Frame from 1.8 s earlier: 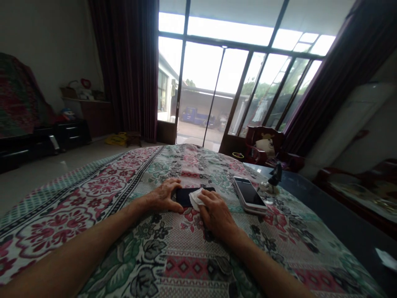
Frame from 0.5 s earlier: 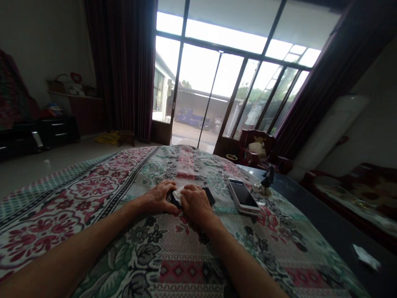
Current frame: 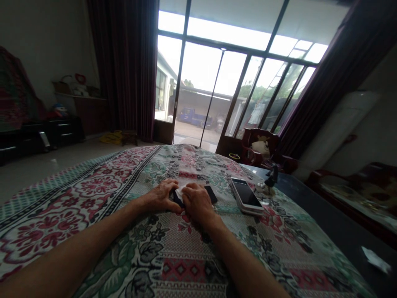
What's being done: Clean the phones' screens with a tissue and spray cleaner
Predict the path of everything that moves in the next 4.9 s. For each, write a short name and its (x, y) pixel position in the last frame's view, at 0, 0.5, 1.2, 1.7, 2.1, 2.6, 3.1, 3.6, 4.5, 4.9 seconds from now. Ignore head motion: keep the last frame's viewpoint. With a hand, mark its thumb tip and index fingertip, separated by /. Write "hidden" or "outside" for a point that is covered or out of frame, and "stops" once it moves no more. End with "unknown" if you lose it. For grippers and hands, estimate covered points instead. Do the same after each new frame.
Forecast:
white tissue: (181, 193) (186, 191) (182, 193) (200, 190) (182, 196) (199, 190) (180, 194) (193, 188) (182, 192) (197, 188)
right hand: (186, 194)/(182, 195) (190, 192)/(187, 195) (187, 195)/(182, 195) (204, 190)/(200, 192) (188, 200)/(184, 199) (203, 190)/(200, 193) (184, 198)/(180, 197) (195, 194)/(193, 191) (178, 204)/(182, 191) (199, 193)/(196, 191)

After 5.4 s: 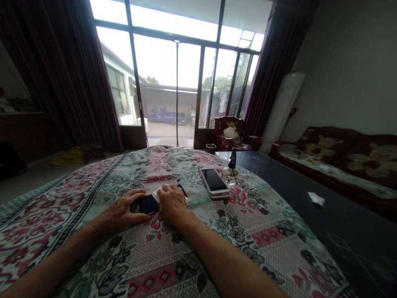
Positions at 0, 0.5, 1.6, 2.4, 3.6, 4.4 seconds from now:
white tissue: (157, 195) (171, 188) (166, 189) (167, 191) (168, 192) (165, 193)
left hand: (145, 216)/(149, 197) (137, 211)/(143, 189) (158, 206)/(162, 196) (156, 206)/(162, 192) stops
right hand: (161, 200)/(160, 198) (177, 189)/(172, 190) (171, 192)/(165, 193) (173, 194)/(166, 196) (173, 194)/(167, 195) (169, 194)/(166, 194)

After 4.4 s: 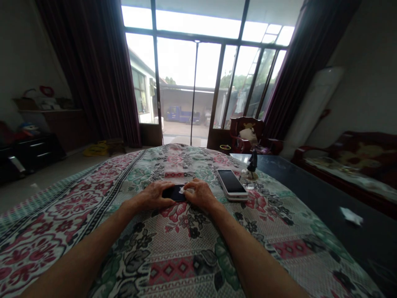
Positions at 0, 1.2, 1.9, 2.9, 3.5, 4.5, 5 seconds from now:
dark phone with red back: (175, 194) (175, 193) (175, 193) (165, 187) stops
white tissue: (182, 190) (184, 189) (183, 189) (190, 187) (178, 187) stops
left hand: (173, 201)/(179, 189) (173, 202)/(180, 189) (173, 202)/(180, 189) (170, 178)/(174, 172) stops
right hand: (186, 191)/(183, 191) (188, 189)/(184, 191) (187, 190)/(183, 191) (193, 167)/(190, 169) (184, 167)/(184, 167) stops

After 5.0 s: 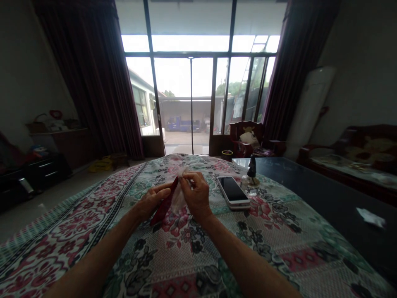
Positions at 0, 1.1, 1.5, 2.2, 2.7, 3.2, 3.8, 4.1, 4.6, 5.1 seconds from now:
dark phone with red back: (166, 202) (164, 203) (167, 205) (159, 213) (161, 207) (213, 214) (235, 189) (234, 184) stops
white tissue: (178, 198) (181, 203) (189, 231) (186, 274) stops
stack of white phones: (233, 191) (233, 191) (233, 191) (233, 191) (233, 191) (233, 191) (233, 191) (233, 191) (233, 191) (238, 203)
left hand: (170, 191)/(176, 185) (172, 199)/(175, 184) (173, 210)/(174, 193) (153, 211)/(157, 207) (156, 210)/(159, 200) (202, 218)/(203, 205) (229, 192)/(230, 186) (231, 187)/(231, 183) (229, 186)/(226, 187) (232, 185)/(230, 188)
right hand: (182, 179)/(181, 181) (186, 187)/(185, 189) (178, 214)/(178, 217) (175, 209)/(174, 206) (173, 203)/(173, 200) (230, 224)/(222, 208) (250, 208)/(239, 189) (248, 200)/(238, 185) (251, 199)/(245, 186) (238, 200)/(240, 193)

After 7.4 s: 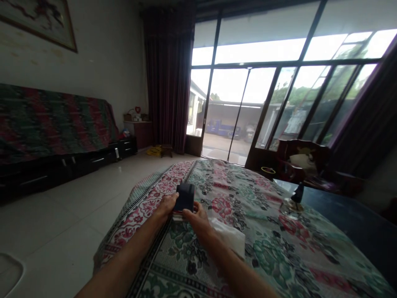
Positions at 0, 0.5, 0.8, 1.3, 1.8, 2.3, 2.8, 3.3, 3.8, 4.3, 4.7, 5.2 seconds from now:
dark phone with red back: (184, 197) (178, 191) (175, 188) stops
stack of white phones: (180, 215) (172, 207) (169, 202) stops

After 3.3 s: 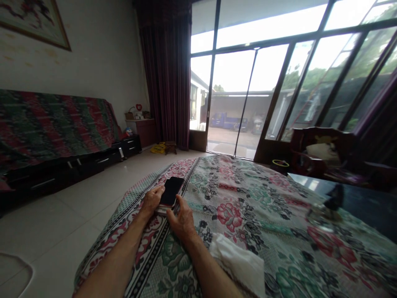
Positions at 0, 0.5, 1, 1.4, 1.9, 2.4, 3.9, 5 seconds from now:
white tissue: (239, 263) (239, 263) (239, 263) (239, 263) (239, 263) (239, 263) (231, 256) (240, 227)
left hand: (164, 187)/(166, 186) (165, 188)/(167, 186) (164, 190)/(167, 186) (163, 191)/(166, 186) (164, 190)/(167, 187) (164, 189)/(167, 186) (216, 228)/(215, 230) (232, 206)/(233, 209)
right hand: (170, 209)/(175, 195) (172, 208)/(176, 194) (169, 210)/(175, 193) (170, 208)/(174, 192) (169, 217)/(175, 193) (168, 214)/(176, 194) (239, 238)/(236, 244) (250, 229)/(246, 224)

